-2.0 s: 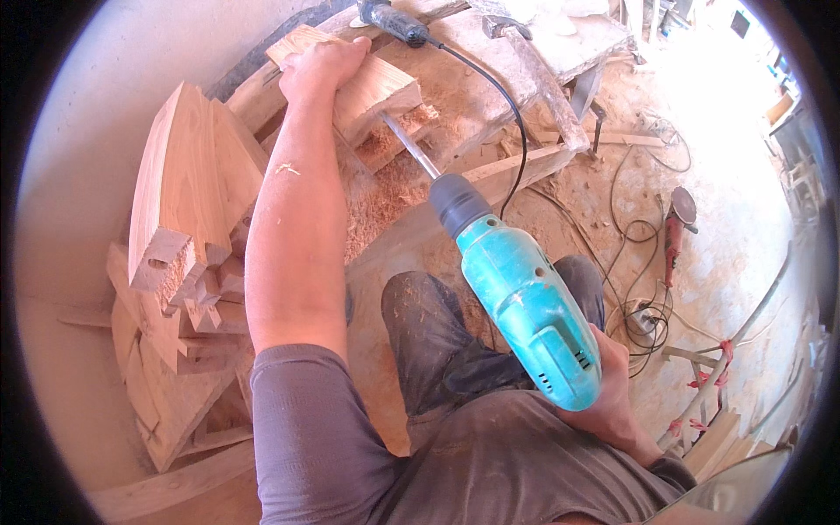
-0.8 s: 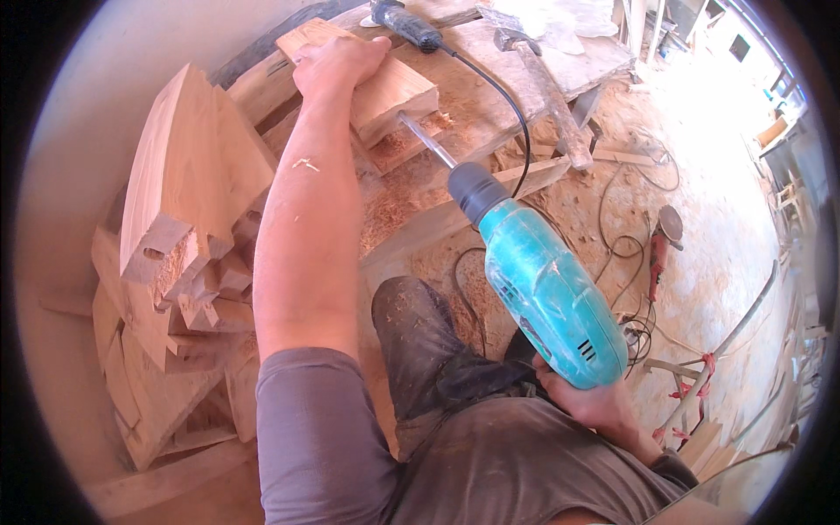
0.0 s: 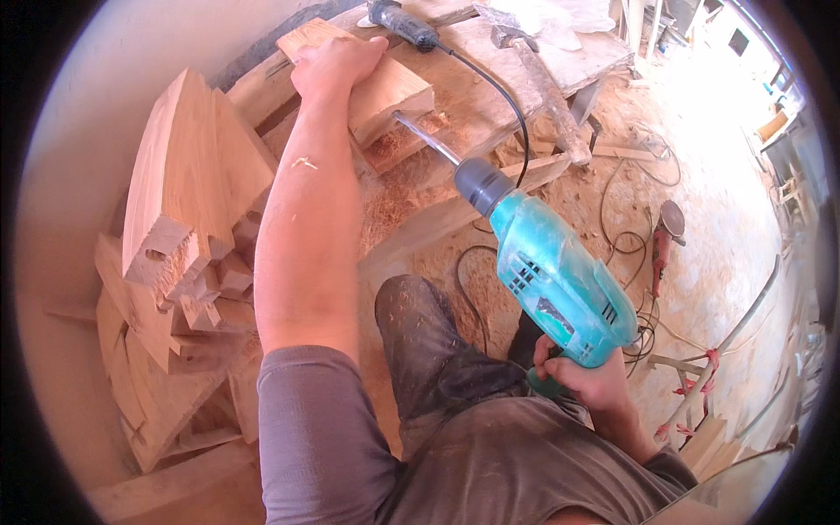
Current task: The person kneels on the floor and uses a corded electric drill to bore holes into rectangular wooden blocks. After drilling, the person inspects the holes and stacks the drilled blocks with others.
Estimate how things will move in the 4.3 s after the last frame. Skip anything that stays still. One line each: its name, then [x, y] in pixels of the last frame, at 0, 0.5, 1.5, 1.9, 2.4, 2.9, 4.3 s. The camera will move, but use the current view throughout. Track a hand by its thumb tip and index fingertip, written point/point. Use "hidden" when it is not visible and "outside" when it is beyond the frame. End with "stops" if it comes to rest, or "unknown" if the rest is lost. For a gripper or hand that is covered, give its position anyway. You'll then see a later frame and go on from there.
teal corded electric drill: [551, 272] [513, 285] [517, 278] [509, 280] [486, 282] [504, 286] [514, 302]
right hand: [547, 368]/[544, 340] [525, 375]/[532, 348] [506, 373]/[507, 353] [502, 372]/[502, 355] [477, 352]/[480, 343] [498, 375]/[497, 364] [508, 388]/[506, 377]

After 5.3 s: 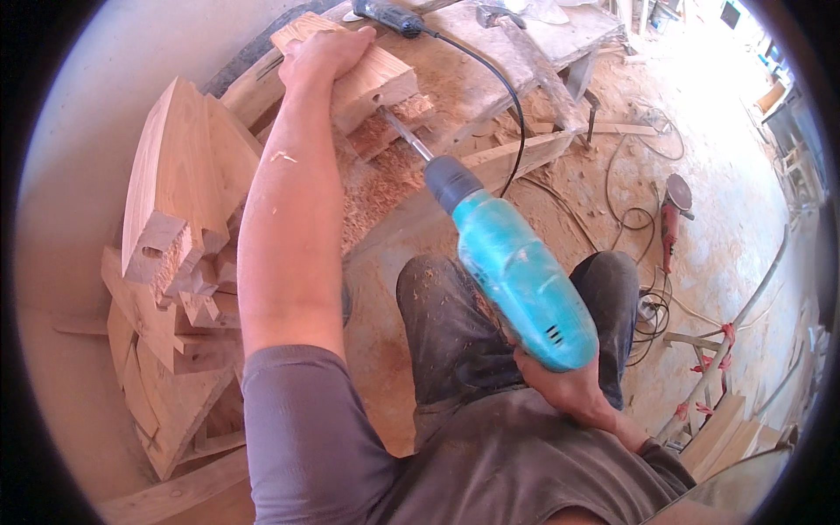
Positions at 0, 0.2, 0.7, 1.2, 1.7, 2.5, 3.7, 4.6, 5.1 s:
teal corded electric drill: [516, 268] [511, 262] [518, 258] [519, 252] [516, 249] [524, 243] [545, 227] [522, 273] [545, 284]
right hand: [520, 353]/[521, 344] [514, 350]/[516, 344] [519, 348]/[521, 340] [515, 344]/[513, 325] [515, 338]/[512, 325] [533, 349]/[536, 330] [574, 349]/[578, 313] [523, 360]/[525, 351] [543, 376]/[540, 348]

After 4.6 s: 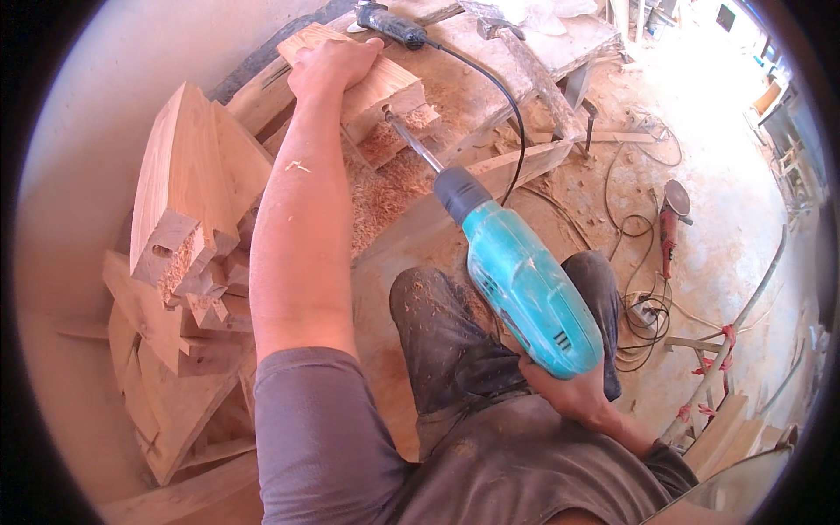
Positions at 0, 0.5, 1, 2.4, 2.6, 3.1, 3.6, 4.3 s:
teal corded electric drill: [524, 277] [546, 288] [519, 273] [528, 248] [540, 245] [507, 260] [490, 275] [550, 276]
right hand: [526, 362]/[528, 354] [545, 379]/[542, 351] [527, 354]/[528, 346] [550, 363]/[550, 330] [570, 350]/[567, 315] [510, 338]/[510, 326] [488, 382]/[491, 368] [540, 395]/[546, 345]

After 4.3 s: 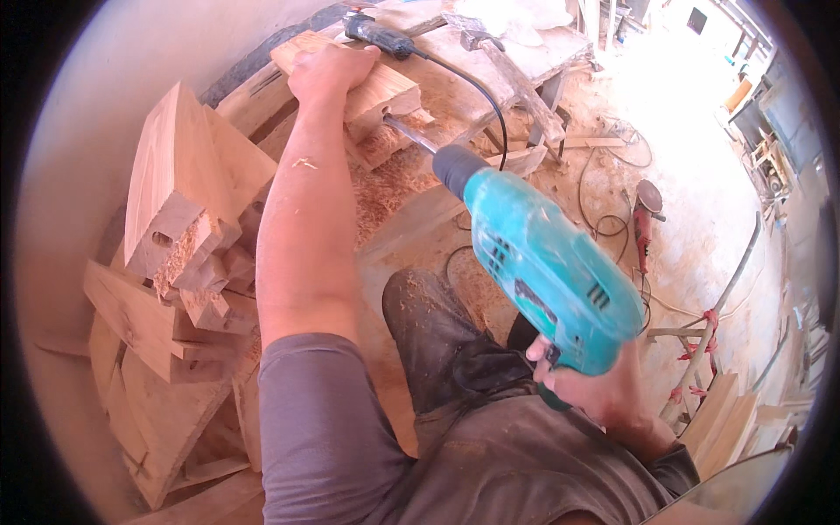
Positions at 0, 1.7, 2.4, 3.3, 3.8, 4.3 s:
teal corded electric drill: [543, 259] [541, 262] [519, 252] [494, 261] [478, 266] [466, 276]
right hand: [545, 371]/[545, 324] [547, 362]/[538, 326] [533, 349]/[525, 321] [493, 336]/[488, 313] [469, 346]/[469, 318] [459, 358]/[453, 345]

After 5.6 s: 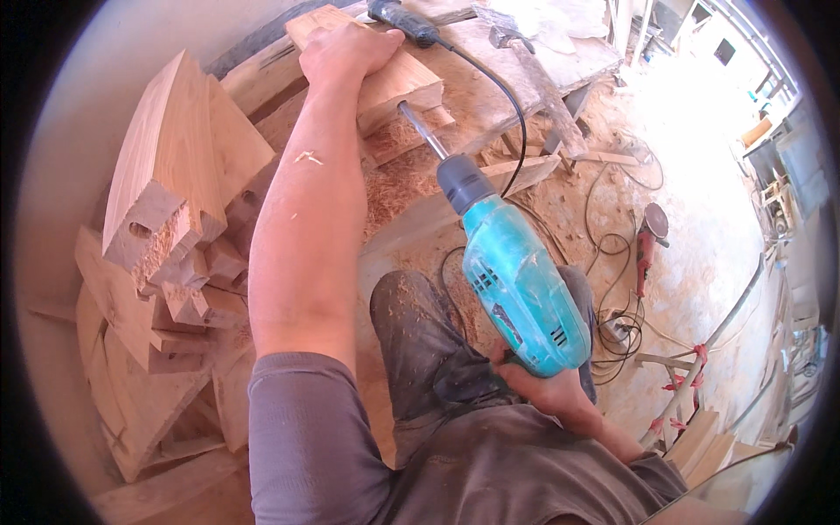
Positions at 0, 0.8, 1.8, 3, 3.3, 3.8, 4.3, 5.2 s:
teal corded electric drill: [516, 272] [511, 274] [498, 276] [490, 287] [489, 291] [498, 275] [544, 255] [579, 202]
right hand: [501, 368]/[498, 352] [497, 369]/[498, 348] [497, 364]/[503, 364] [479, 379]/[480, 348] [481, 376]/[481, 353] [496, 353]/[498, 351] [561, 358]/[565, 338] [683, 291]/[681, 262]

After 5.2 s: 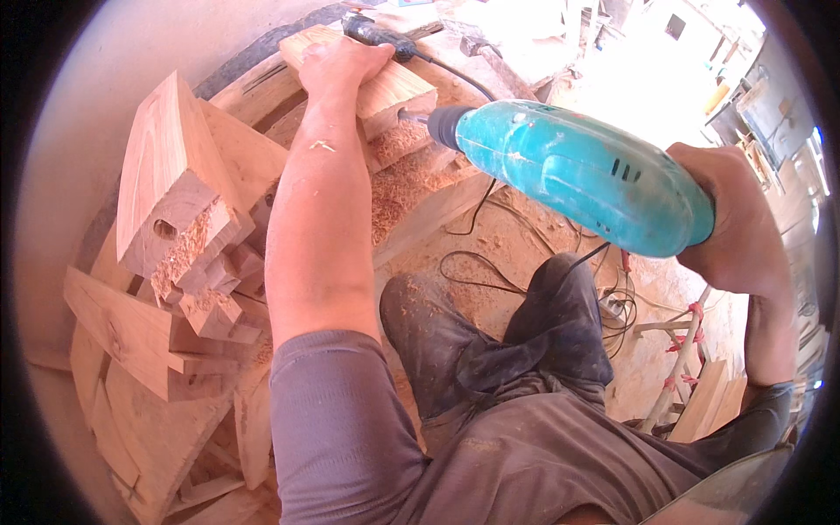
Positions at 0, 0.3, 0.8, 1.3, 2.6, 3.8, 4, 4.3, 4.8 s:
teal corded electric drill: [572, 171] [573, 170] [549, 238] [522, 263] [451, 289] [506, 261] [534, 244] [562, 207] [557, 208]
left hand: [392, 51]/[350, 52] [390, 50]/[350, 54] [379, 51]/[343, 59] [366, 55]/[343, 60] [373, 53]/[330, 59] [378, 55]/[336, 59] stops
right hand: [669, 226]/[662, 200] [661, 233]/[657, 212] [580, 317]/[579, 299] [545, 333]/[545, 324] [455, 379]/[453, 361] [522, 342]/[522, 334] [556, 335]/[552, 318] [611, 294]/[603, 275] [614, 291]/[609, 272]

